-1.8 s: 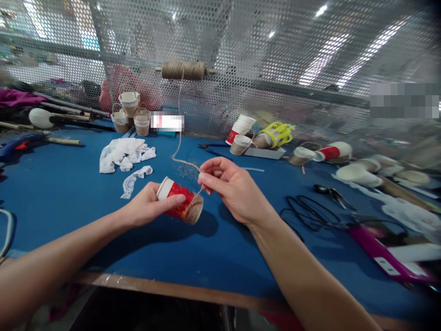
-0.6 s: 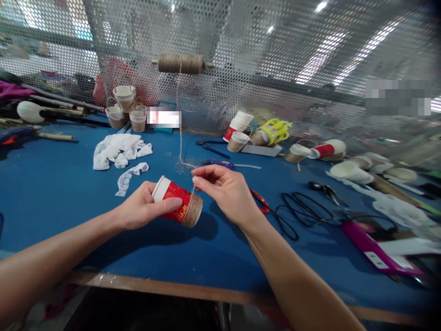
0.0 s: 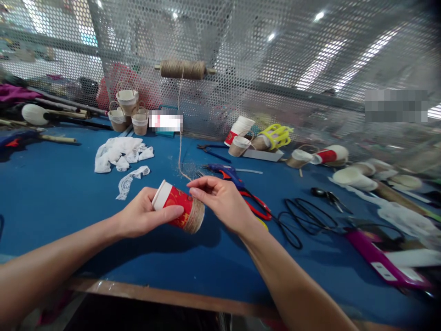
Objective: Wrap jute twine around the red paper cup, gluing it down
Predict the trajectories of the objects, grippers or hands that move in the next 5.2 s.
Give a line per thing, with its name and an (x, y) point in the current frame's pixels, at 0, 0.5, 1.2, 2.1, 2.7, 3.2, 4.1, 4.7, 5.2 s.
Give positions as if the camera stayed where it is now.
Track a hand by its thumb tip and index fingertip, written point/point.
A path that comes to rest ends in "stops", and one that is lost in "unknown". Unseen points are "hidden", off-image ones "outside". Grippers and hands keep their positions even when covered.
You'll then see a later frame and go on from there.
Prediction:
red paper cup with twine wrapping: (179, 207) (170, 192) (172, 191) (174, 194) (177, 204) (173, 200) (171, 189) stops
blue hot glue gun: (226, 172) (226, 172) (226, 172) (226, 172) (226, 172) (227, 173) (232, 194) (231, 195) (230, 198)
strand of jute twine: (189, 181) (180, 171) (181, 170) (172, 172) (165, 174) (163, 171) (160, 166) stops
left hand: (185, 211)/(182, 216) (174, 178)/(177, 185) (177, 183)/(184, 184) (180, 193)/(183, 193) (183, 197)/(175, 209) (180, 197)/(176, 207) (176, 190)/(171, 202) stops
right hand: (190, 189)/(188, 187) (185, 194)/(191, 188) (184, 194)/(191, 186) (195, 188)/(190, 184) (196, 188)/(175, 191) (230, 179)/(237, 179) (214, 204)/(220, 213) (215, 205)/(229, 223) (216, 208)/(235, 230)

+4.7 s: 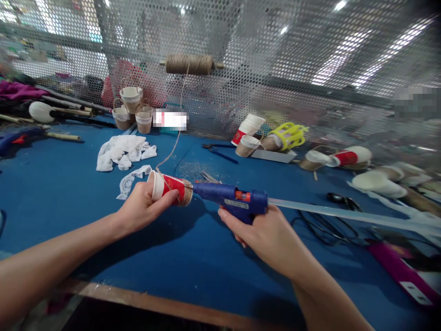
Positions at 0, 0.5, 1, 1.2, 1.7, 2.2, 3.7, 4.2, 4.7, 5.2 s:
blue hot glue gun: (236, 200) (235, 203) (236, 203) (235, 204) (233, 210) (237, 206) (238, 210) (241, 205) stops
left hand: (176, 193)/(171, 206) (176, 191)/(174, 204) (176, 190)/(172, 205) (176, 187)/(173, 202) (174, 184)/(174, 196) (178, 186)/(179, 196) (178, 185)/(180, 194) (179, 194)/(176, 208) (178, 199)/(168, 215) (177, 198)/(169, 212)
right hand: (218, 209)/(233, 230) (219, 213)/(239, 238) (224, 210)/(224, 219) (226, 211)/(223, 218) (226, 216)/(225, 225) (229, 218)/(219, 219) (230, 215)/(220, 222) (233, 208)/(225, 221) (232, 208)/(227, 217) (228, 208)/(228, 219)

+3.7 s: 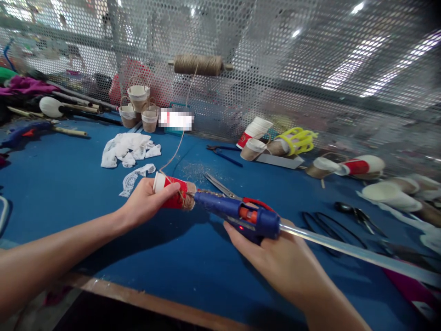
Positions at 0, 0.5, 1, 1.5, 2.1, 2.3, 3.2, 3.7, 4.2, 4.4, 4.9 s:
red paper cup with twine wrapping: (175, 191) (176, 194) (177, 194) (176, 194) (174, 192) (173, 191) (181, 206) (182, 211) stops
blue hot glue gun: (242, 214) (245, 209) (246, 207) (246, 205) (253, 169) (244, 164) (241, 179) stops
strand of jute twine: (165, 165) (166, 165) (168, 165) (167, 164) (166, 164) (166, 162) (180, 166) (217, 167) (211, 168) (209, 171) (202, 178)
left hand: (181, 185)/(183, 195) (181, 195)/(178, 208) (180, 199)/(170, 214) (180, 198)/(171, 212) (179, 189)/(169, 204) (178, 190)/(167, 204) (183, 212)/(166, 224) (190, 211)/(177, 224) (188, 214)/(176, 228) (186, 214)/(177, 228) (183, 213)/(175, 227)
right hand: (233, 219)/(223, 226) (236, 212)/(228, 224) (236, 211)/(230, 221) (232, 212)/(231, 222) (243, 177)/(247, 187) (241, 168)/(243, 181) (174, 174)/(173, 177) (206, 169)/(204, 172) (201, 171)/(200, 175) (199, 174)/(199, 178) (193, 180)/(192, 185)

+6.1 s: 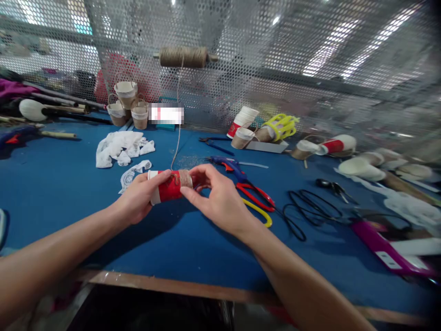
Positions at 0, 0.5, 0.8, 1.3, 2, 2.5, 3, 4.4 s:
red paper cup with twine wrapping: (170, 186) (172, 182) (180, 186) (177, 190) (177, 196) (173, 188) (172, 185) (170, 184)
blue hot glue gun: (231, 166) (231, 166) (231, 166) (231, 166) (231, 166) (231, 163) (235, 165) (230, 196)
strand of jute twine: (173, 163) (172, 159) (177, 158) (175, 161) (169, 163) (162, 159) (161, 155) (159, 157)
left hand: (175, 169)/(179, 176) (177, 174)/(183, 177) (185, 195)/(189, 196) (183, 180)/(184, 184) (184, 187)/(181, 197) (178, 180)/(177, 189) (175, 177)/(174, 187) (174, 174)/(176, 183)
right hand: (186, 184)/(190, 176) (188, 188)/(192, 174) (200, 179)/(203, 186) (202, 187)/(198, 182) (213, 167)/(202, 165) (234, 170)/(234, 172) (227, 189)/(222, 186) (216, 202)/(219, 207)

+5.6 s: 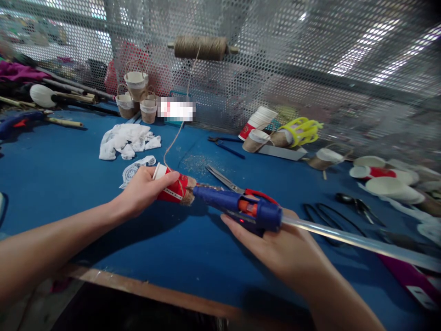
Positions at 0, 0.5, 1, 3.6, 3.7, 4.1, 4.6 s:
blue hot glue gun: (243, 208) (247, 206) (252, 204) hidden (256, 203) (246, 212) (256, 205)
left hand: (182, 175)/(182, 184) (181, 175)/(181, 187) (182, 181)/(182, 193) (183, 188)/(170, 206) (182, 182)/(178, 198) (179, 174)/(179, 187) (182, 180)/(176, 198)

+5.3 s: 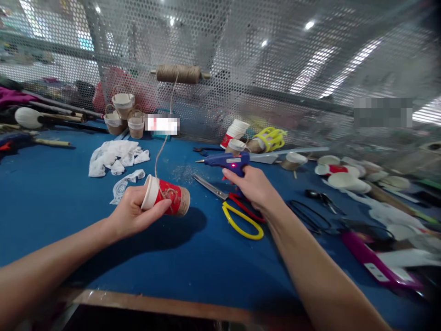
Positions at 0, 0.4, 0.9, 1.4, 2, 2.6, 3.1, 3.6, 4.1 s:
red paper cup with twine wrapping: (167, 197) (167, 196) (172, 204) (174, 209) (175, 211) (174, 211) (173, 210) (170, 198) (165, 191)
blue hot glue gun: (229, 164) (215, 167) (215, 172) stops
strand of jute twine: (156, 165) (158, 161) (175, 169) (205, 167) (202, 167) (195, 174) (193, 175) (179, 175) (169, 168)
left hand: (169, 200)/(155, 217) (168, 200)/(155, 216) (174, 207)/(161, 220) (181, 205)/(178, 211) (179, 211)/(176, 219) (176, 216)/(165, 227) (175, 217)/(158, 231) (173, 201)/(171, 207) (169, 189)/(174, 188)
right hand: (223, 171)/(229, 178) (212, 166)/(217, 176) (166, 178)/(164, 180) (192, 173)/(193, 174) (189, 174)/(190, 176) (183, 181)/(184, 184) (181, 186)/(181, 187) (193, 172)/(191, 178) (175, 197)/(186, 196)

